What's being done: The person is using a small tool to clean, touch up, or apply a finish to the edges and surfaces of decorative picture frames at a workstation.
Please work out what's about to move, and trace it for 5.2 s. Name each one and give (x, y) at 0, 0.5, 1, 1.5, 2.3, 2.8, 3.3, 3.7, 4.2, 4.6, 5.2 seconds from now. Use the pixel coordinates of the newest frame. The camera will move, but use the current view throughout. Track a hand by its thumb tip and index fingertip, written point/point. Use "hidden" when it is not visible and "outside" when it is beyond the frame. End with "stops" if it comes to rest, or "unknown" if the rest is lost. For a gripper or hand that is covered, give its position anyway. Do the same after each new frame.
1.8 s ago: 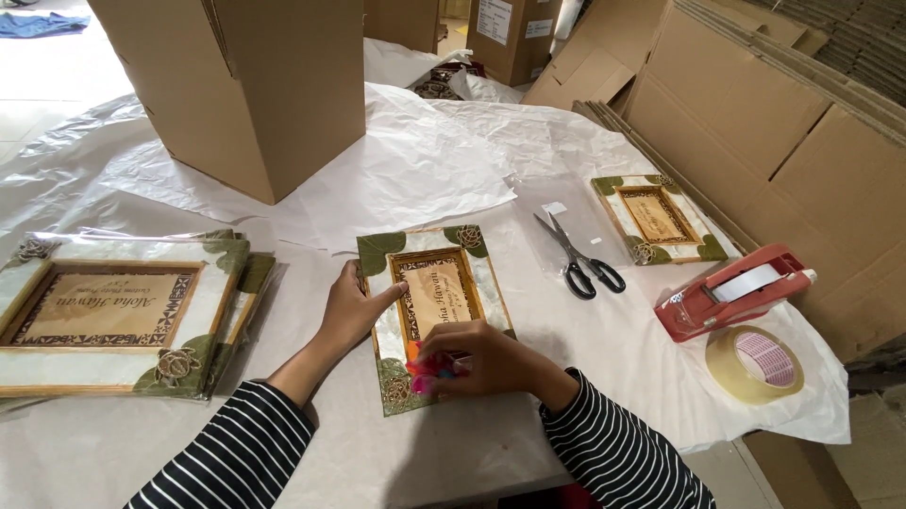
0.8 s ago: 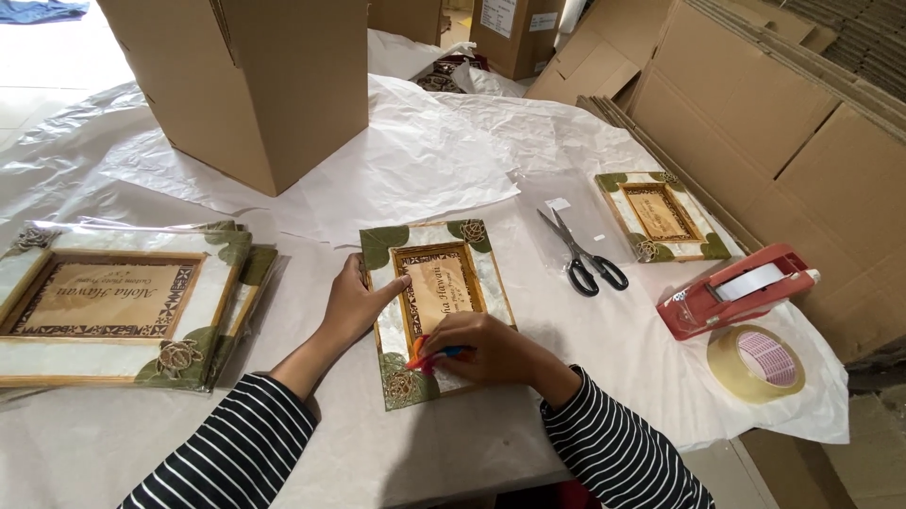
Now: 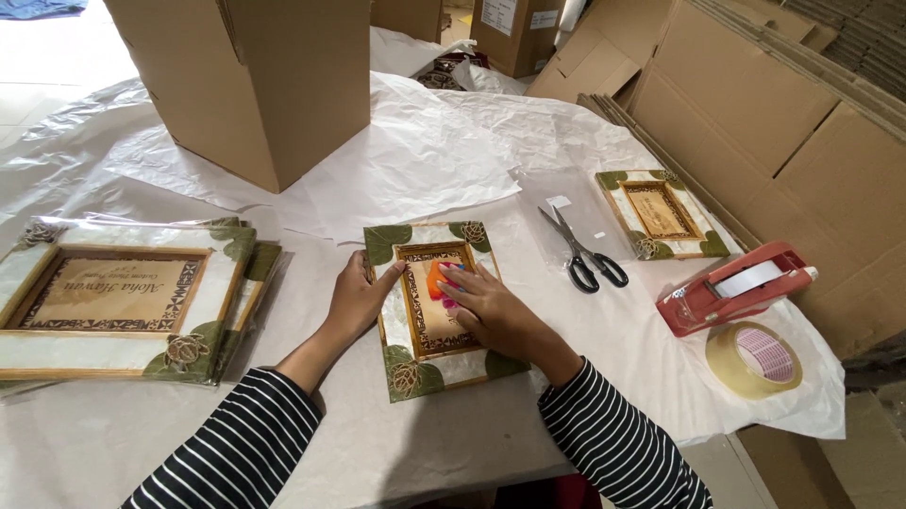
small orange, pink and blue cloth: (442, 283) (423, 307) (436, 274) (409, 277) (433, 345) (450, 335) (457, 289) (444, 266) (445, 258) (428, 252) (416, 285)
left hand: (409, 259)/(387, 259) (400, 261)/(386, 252) (397, 258)/(385, 251) (389, 256)/(380, 247) (394, 257)/(384, 248) (394, 256)/(385, 249) (401, 252)/(385, 255) stops
right hand: (451, 311)/(433, 286) (423, 360)/(411, 306) (426, 314)/(427, 263) (400, 320)/(393, 261) (429, 350)/(417, 343) (462, 344)/(445, 341) (465, 291)/(449, 295) (461, 267)/(446, 260) (460, 264)/(455, 259) (437, 286)/(433, 256) (423, 309)/(415, 302)

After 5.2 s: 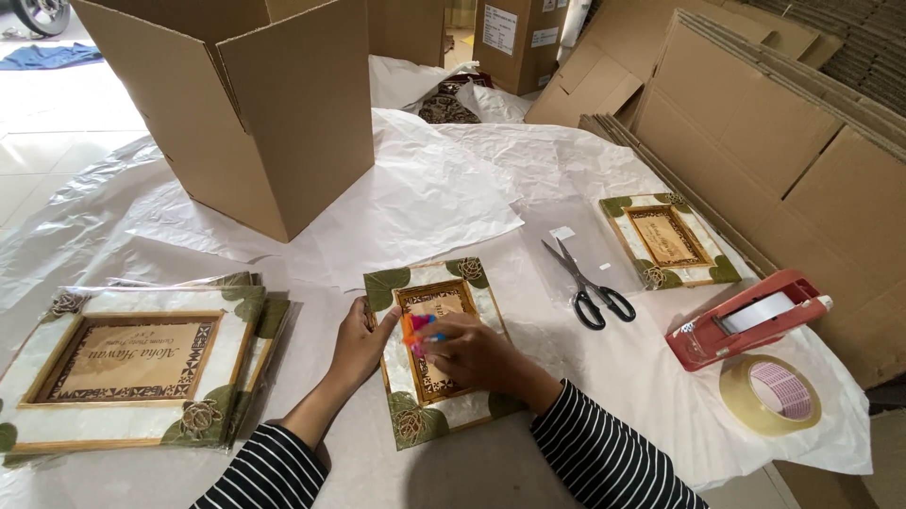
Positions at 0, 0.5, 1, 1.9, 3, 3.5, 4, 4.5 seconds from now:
small orange, pink and blue cloth: (419, 334) (436, 379) (460, 354) (424, 346) (435, 309) (446, 302) stops
right hand: (427, 358)/(419, 350) (443, 397)/(440, 387) (464, 369)/(469, 360) (438, 356)/(431, 359) (448, 326)/(428, 322) (452, 319)/(440, 304) stops

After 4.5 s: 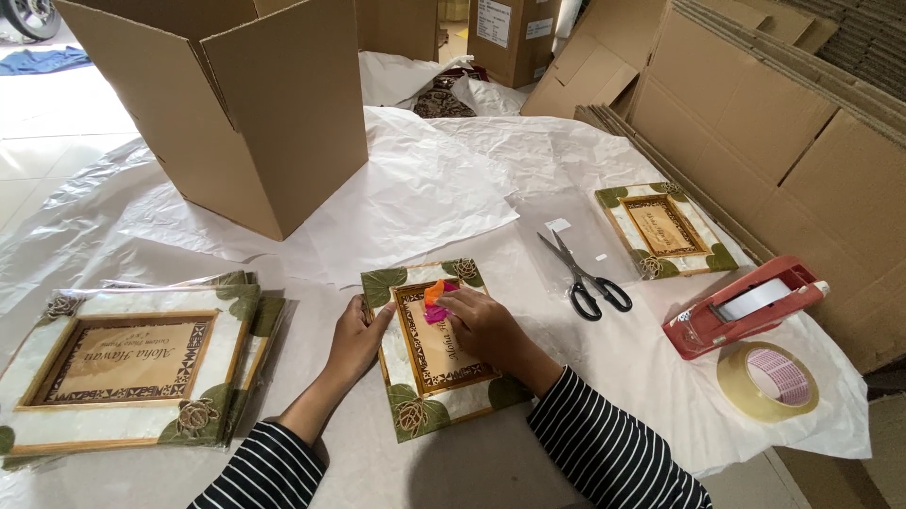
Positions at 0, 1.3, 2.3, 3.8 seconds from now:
small orange, pink and blue cloth: (439, 300) (439, 299) (428, 316) (434, 354)
right hand: (451, 315)/(437, 303) (452, 316)/(436, 304) (448, 325)/(425, 321) (442, 353)/(439, 361)

